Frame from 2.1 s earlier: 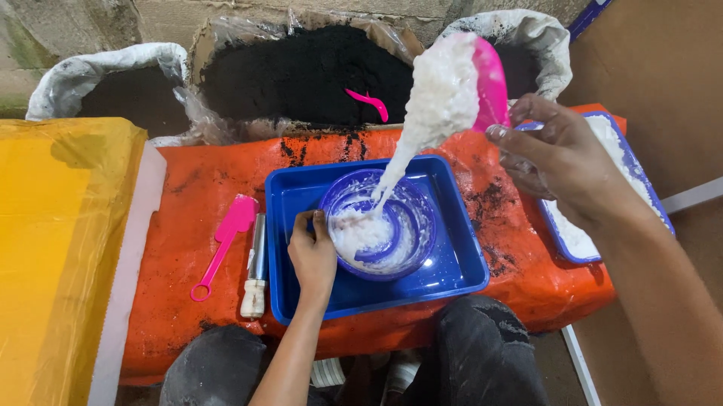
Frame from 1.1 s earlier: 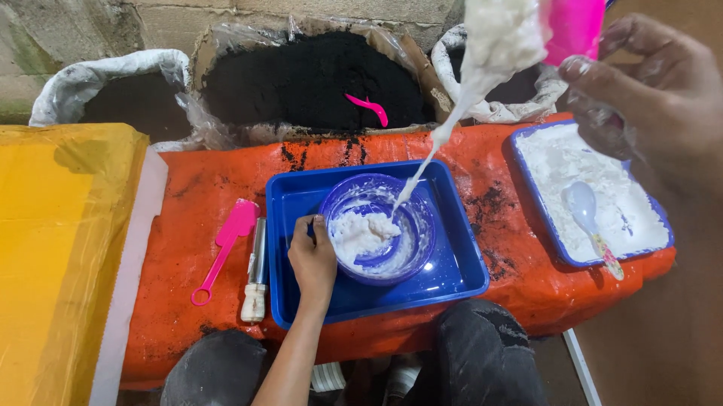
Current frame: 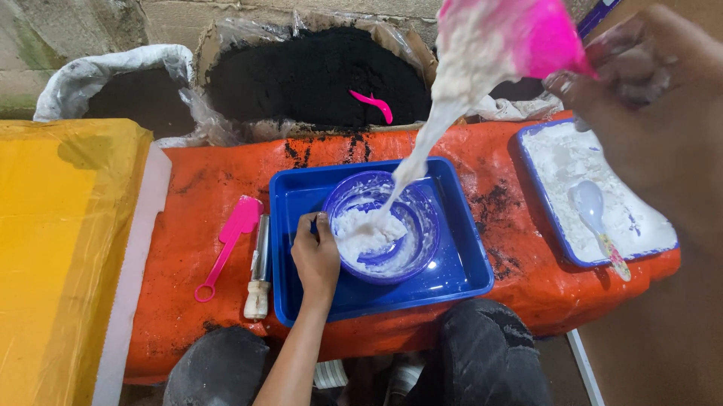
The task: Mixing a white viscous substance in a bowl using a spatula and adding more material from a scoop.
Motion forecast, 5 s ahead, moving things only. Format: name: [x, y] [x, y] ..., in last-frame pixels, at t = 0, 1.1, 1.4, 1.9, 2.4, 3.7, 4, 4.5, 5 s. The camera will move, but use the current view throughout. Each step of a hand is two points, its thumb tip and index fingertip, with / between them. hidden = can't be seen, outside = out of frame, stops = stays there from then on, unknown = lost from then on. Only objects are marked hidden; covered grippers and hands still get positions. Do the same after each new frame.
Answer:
pink plastic mixing paddle: [544, 43] [373, 228] [417, 233] [416, 239] [411, 213] [397, 214] [395, 238] [404, 204] [390, 188]
purple mixing bowl: [381, 227] [382, 232] [381, 233] [392, 238] [382, 232] [370, 226] [370, 228] [373, 225] [375, 223]
left hand: [322, 216]/[326, 219] [330, 221]/[330, 212] [326, 217]/[327, 211] [334, 218]/[335, 210] [326, 216]/[327, 207] [315, 210]/[316, 203] [314, 211]/[315, 205] [316, 214]/[317, 205] [319, 212]/[320, 206]
right hand: [550, 74]/[591, 66] [384, 242]/[380, 244] [429, 258]/[425, 265] [428, 254]/[428, 263] [446, 233]/[438, 213] [441, 232]/[420, 224] [430, 253]/[417, 238] [431, 233]/[422, 215] [425, 217]/[407, 201]

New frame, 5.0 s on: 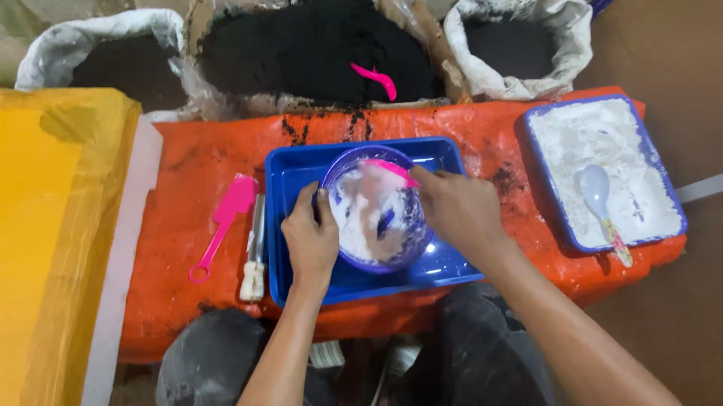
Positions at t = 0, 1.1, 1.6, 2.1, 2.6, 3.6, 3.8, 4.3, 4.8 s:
pink plastic mixing paddle: [394, 171] [448, 119] [427, 151] [366, 226] [384, 182] [419, 179] [456, 137] [538, 34] outside
purple mixing bowl: [377, 208] [379, 213] [380, 212] [389, 213] [398, 213] [377, 206] stops
left hand: [319, 196]/[321, 190] [315, 203]/[322, 199] [316, 203]/[323, 197] [336, 204]/[332, 193] [349, 204]/[343, 189] [316, 198]/[321, 195] [311, 200]/[318, 200] stops
right hand: [430, 202]/[411, 185] [482, 170]/[481, 154] [462, 179]/[464, 163] [412, 248]/[390, 230] [438, 190]/[407, 174] [436, 204]/[424, 193] [474, 171]/[458, 157] [548, 94]/[554, 86] [602, 20]/outside

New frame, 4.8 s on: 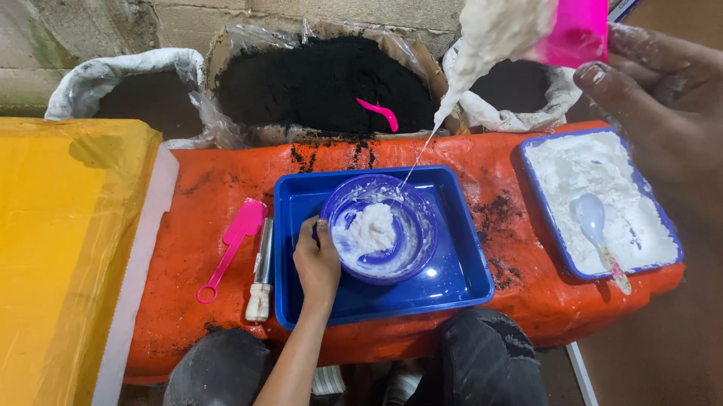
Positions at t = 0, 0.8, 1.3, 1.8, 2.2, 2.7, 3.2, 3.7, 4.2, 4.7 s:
pink plastic mixing paddle: [571, 32] [514, 72] [509, 78] [512, 81] [515, 81] [475, 124] [412, 227] [414, 240] [414, 240] [470, 230]
purple mixing bowl: [378, 228] [379, 228] [379, 229] [379, 228] [379, 227] [379, 227] [380, 229] [384, 232] [395, 233] [459, 214]
left hand: [321, 222]/[324, 219] [323, 222]/[324, 219] [322, 222]/[325, 220] [321, 221]/[325, 220] [321, 223]/[325, 220] [321, 221]/[326, 218] [322, 222]/[320, 218] [305, 252]/[295, 241] [291, 266]/[276, 259] [287, 264]/[269, 255]
right hand: [578, 69]/[592, 38] [545, 92]/[553, 40] [540, 98]/[550, 50] [539, 100]/[551, 50] [545, 100]/[556, 51] [498, 157]/[501, 121] [443, 233]/[441, 220] [448, 235]/[432, 246] [439, 249]/[438, 251] [501, 241]/[495, 237]

